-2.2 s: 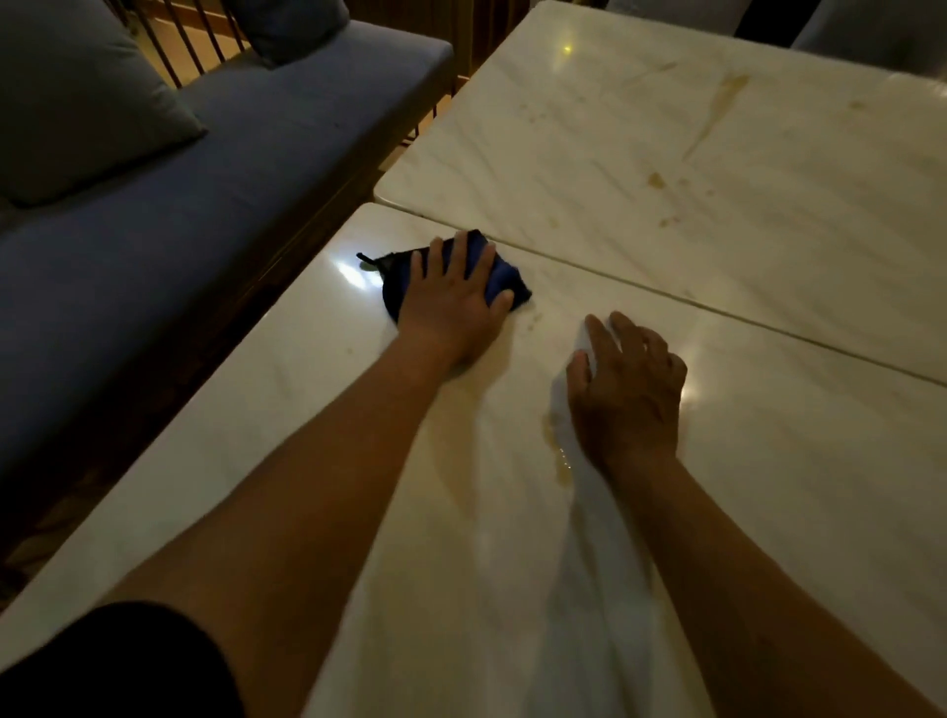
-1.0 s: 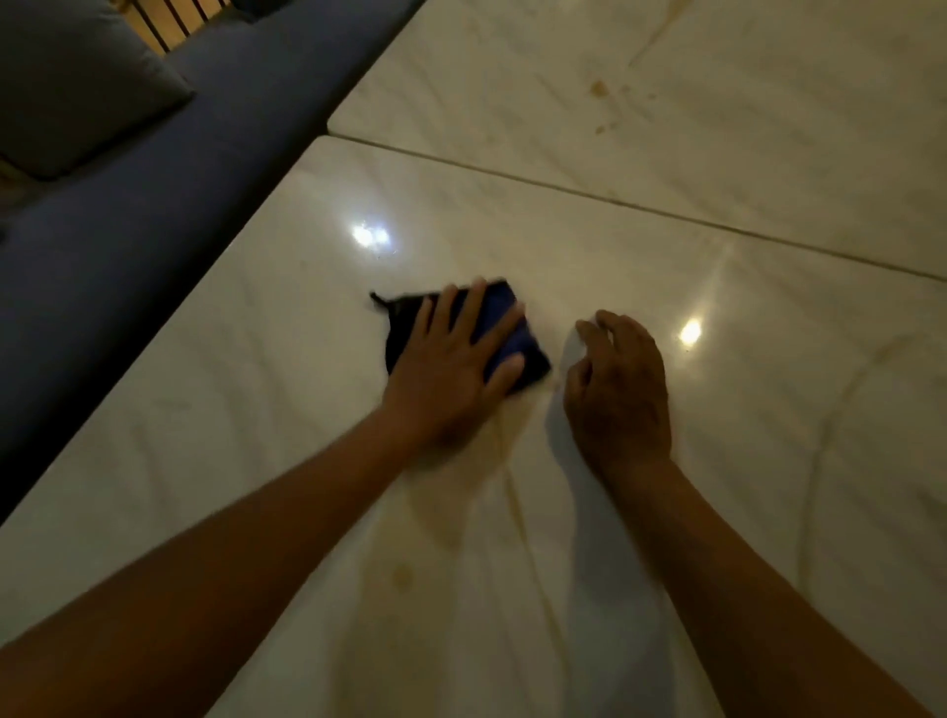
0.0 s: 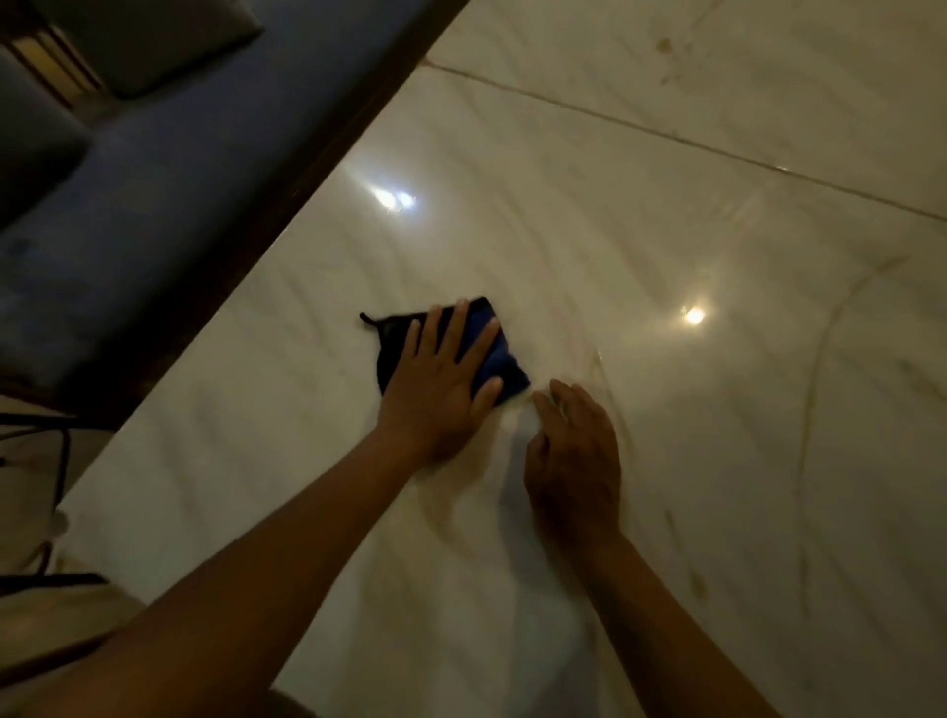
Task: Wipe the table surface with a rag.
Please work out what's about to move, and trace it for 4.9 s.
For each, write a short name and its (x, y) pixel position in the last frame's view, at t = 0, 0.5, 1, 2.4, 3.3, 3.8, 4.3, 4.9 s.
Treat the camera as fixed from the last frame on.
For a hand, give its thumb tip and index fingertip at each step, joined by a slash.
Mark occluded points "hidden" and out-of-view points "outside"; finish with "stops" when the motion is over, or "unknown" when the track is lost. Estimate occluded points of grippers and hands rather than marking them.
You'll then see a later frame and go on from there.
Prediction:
dark blue rag: (447, 355) (357, 429) (368, 555) (593, 364) (678, 230) (703, 202) (728, 279) (697, 499)
left hand: (495, 378)/(485, 321) (414, 443)/(388, 381) (440, 561)/(393, 494) (646, 392)/(634, 330) (731, 255)/(726, 205) (757, 221)/(744, 170) (785, 310)/(770, 252) (770, 535)/(734, 452)
right hand: (547, 430)/(543, 398) (509, 501)/(509, 457) (551, 570)/(540, 524) (716, 333)/(700, 309) (787, 213)/(777, 209) (803, 207)/(794, 203) (862, 368)/(850, 345) (850, 574)/(835, 545)

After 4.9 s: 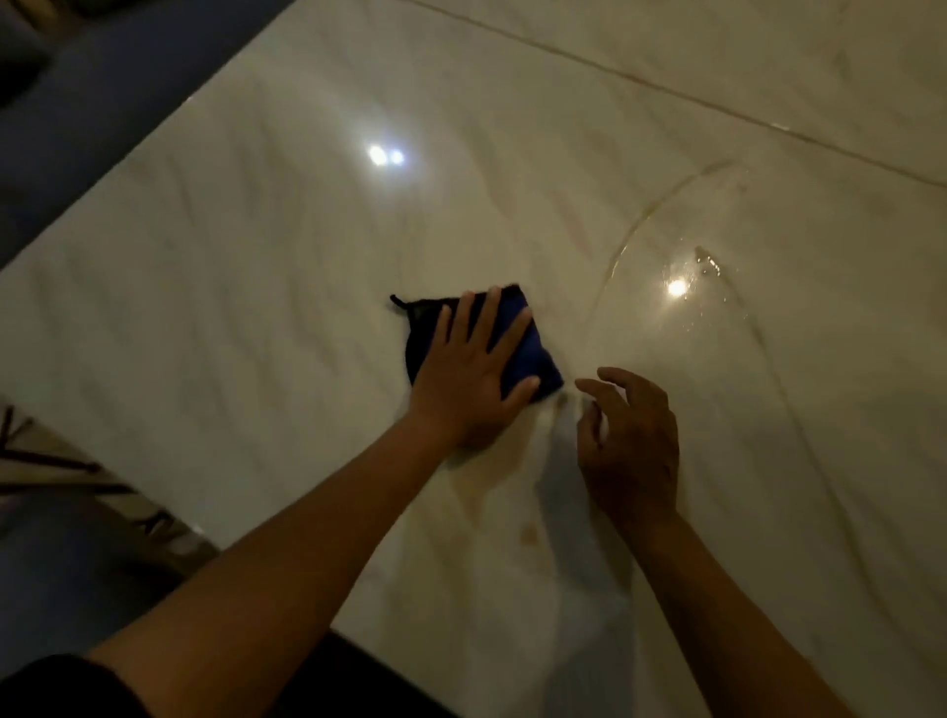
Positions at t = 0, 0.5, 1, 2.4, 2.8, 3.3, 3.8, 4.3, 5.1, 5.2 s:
dark blue rag: (479, 346) (384, 446) (444, 458) (647, 347) (654, 207) (724, 139) (750, 288) (747, 451) (627, 525) (599, 478)
left hand: (534, 377)/(519, 310) (448, 460)/(410, 396) (507, 480)/(477, 409) (713, 367)/(679, 301) (711, 223)/(682, 171) (779, 158)/(761, 108) (786, 326)/(803, 264) (800, 504)/(810, 422) (686, 575)/(677, 485) (662, 518)/(634, 434)
right hand: (592, 408)/(587, 386) (565, 497)/(548, 471) (609, 475)/(607, 435) (782, 312)/(783, 276) (787, 284)/(791, 249) (826, 223)/(843, 194) (849, 298)/(844, 271) (853, 419)/(856, 378) (759, 551)/(737, 507) (756, 553)/(736, 509)

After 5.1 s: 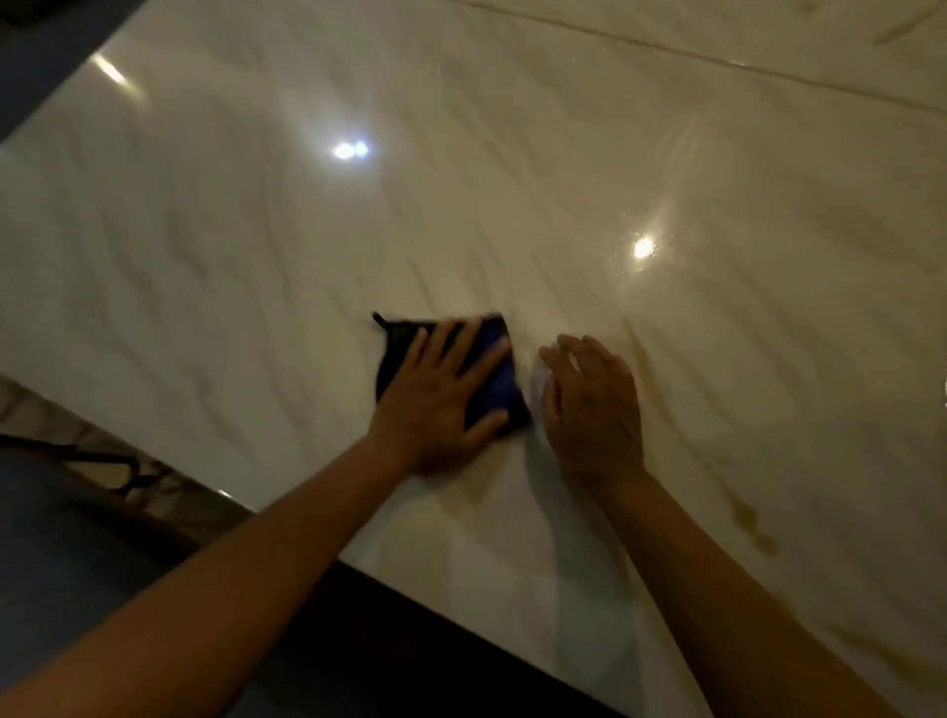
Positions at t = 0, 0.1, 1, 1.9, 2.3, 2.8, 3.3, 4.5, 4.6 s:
dark blue rag: (451, 376) (428, 341) (525, 557) (607, 320) (652, 256) (715, 191) (765, 160) (718, 409) (722, 524)
left hand: (502, 411)/(497, 341) (481, 366)/(462, 303) (603, 585)/(562, 498) (675, 334)/(633, 277) (711, 281)/(690, 223) (765, 221)/(765, 162) (816, 188)/(818, 134) (785, 446)/(769, 369) (790, 570)/(780, 480)
right hand: (554, 379)/(549, 353) (552, 382)/(549, 355) (593, 432)/(579, 400) (767, 360)/(746, 338) (788, 264)/(781, 236) (818, 174)/(828, 147) (896, 164)/(890, 141) (838, 379)/(826, 342) (827, 415)/(804, 377)

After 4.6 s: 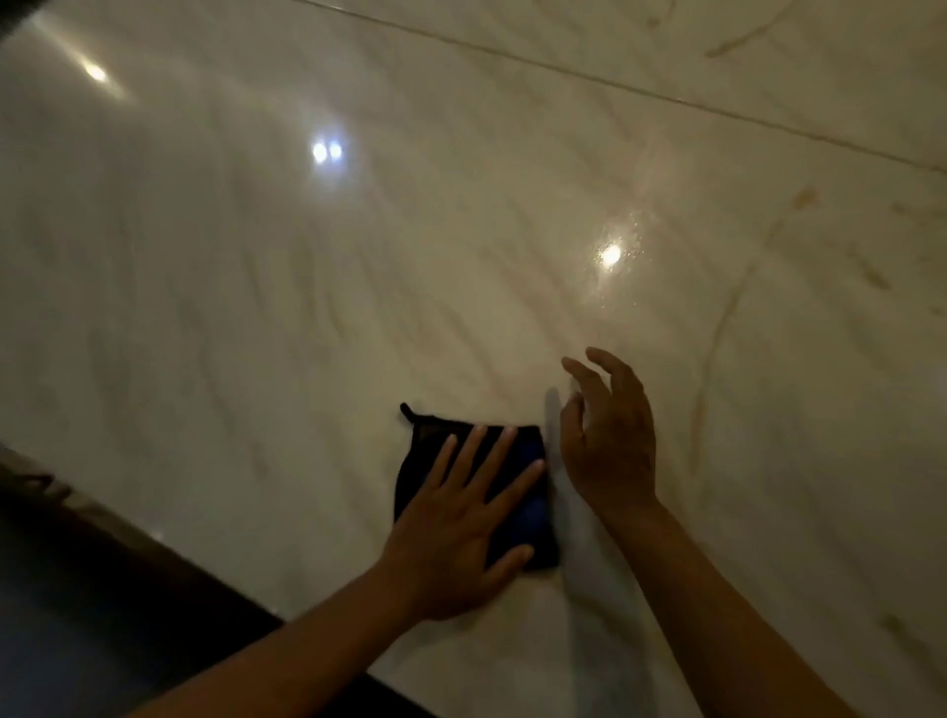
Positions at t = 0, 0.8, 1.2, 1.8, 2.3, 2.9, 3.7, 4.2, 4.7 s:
dark blue rag: (476, 493) (436, 565) (573, 636) (654, 635) (671, 636) (690, 600) (735, 383) (741, 225) (790, 177)
left hand: (531, 537)/(532, 454) (506, 580)/(470, 501) (647, 698)/(641, 596) (723, 714)/(729, 607) (749, 675)/(715, 576) (774, 620)/(714, 536) (797, 418)/(779, 343) (805, 251)/(775, 193) (851, 199)/(827, 146)
right hand: (579, 393)/(569, 360) (567, 555)/(548, 516) (695, 518)/(679, 476) (803, 496)/(785, 455) (824, 596)/(785, 543) (859, 556)/(830, 513) (851, 337)/(842, 307) (851, 330)/(850, 296) outside

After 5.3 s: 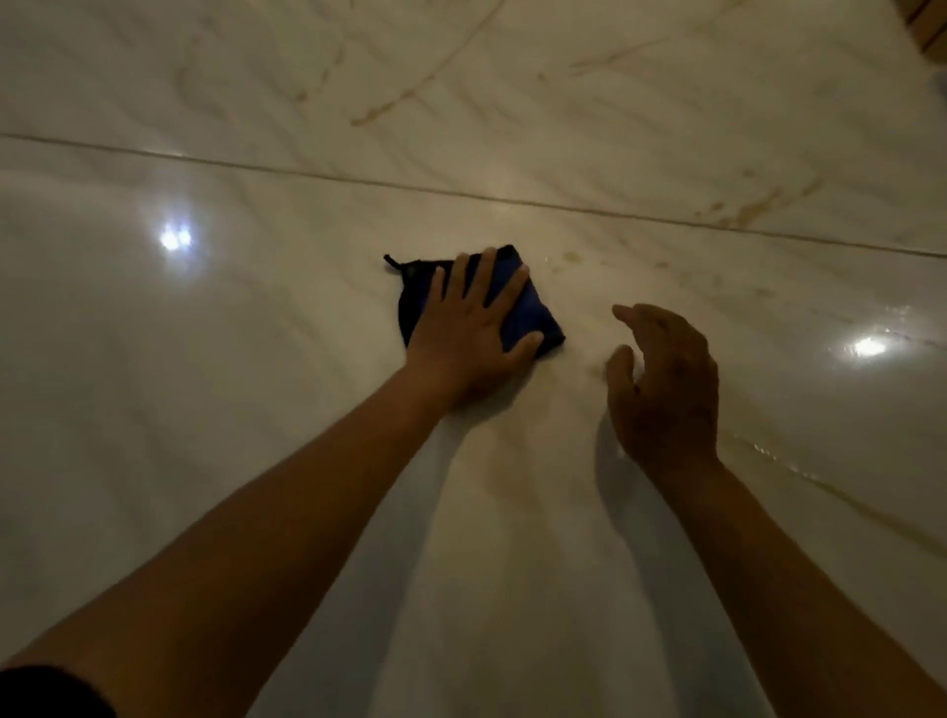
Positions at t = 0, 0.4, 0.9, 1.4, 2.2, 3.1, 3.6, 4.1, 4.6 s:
dark blue rag: (476, 306) (461, 528) outside outside outside outside outside outside outside
left hand: (537, 334)/(518, 270) (519, 582)/(523, 482) outside outside outside outside outside outside outside
right hand: (626, 349)/(620, 309) (601, 566)/(584, 520) outside/(617, 681) outside/(621, 716) outside outside outside outside outside

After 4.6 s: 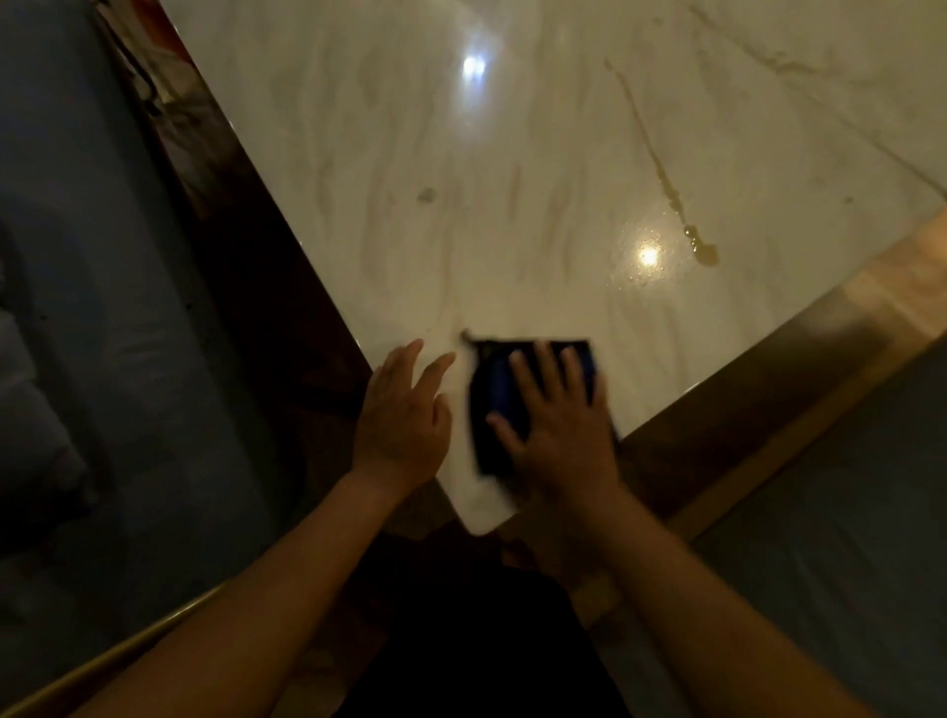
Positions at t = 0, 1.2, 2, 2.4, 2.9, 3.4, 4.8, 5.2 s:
dark blue rag: (537, 407) (716, 259) (658, 172) (628, 126) (624, 61) (644, 9) (827, 183) (828, 239)
left hand: (437, 398)/(445, 356) (602, 271)/(585, 245) (573, 253)/(551, 222) (573, 195)/(555, 167) (570, 108)/(547, 78) (609, 50)/(593, 22) (740, 220)/(713, 189) (770, 249)/(740, 221)
right hand: (497, 415)/(522, 357) (699, 271)/(677, 236) (635, 181)/(628, 149) (616, 137)/(597, 113) (611, 71)/(590, 55) (630, 11)/outside (809, 189)/(796, 158) (805, 245)/(795, 210)

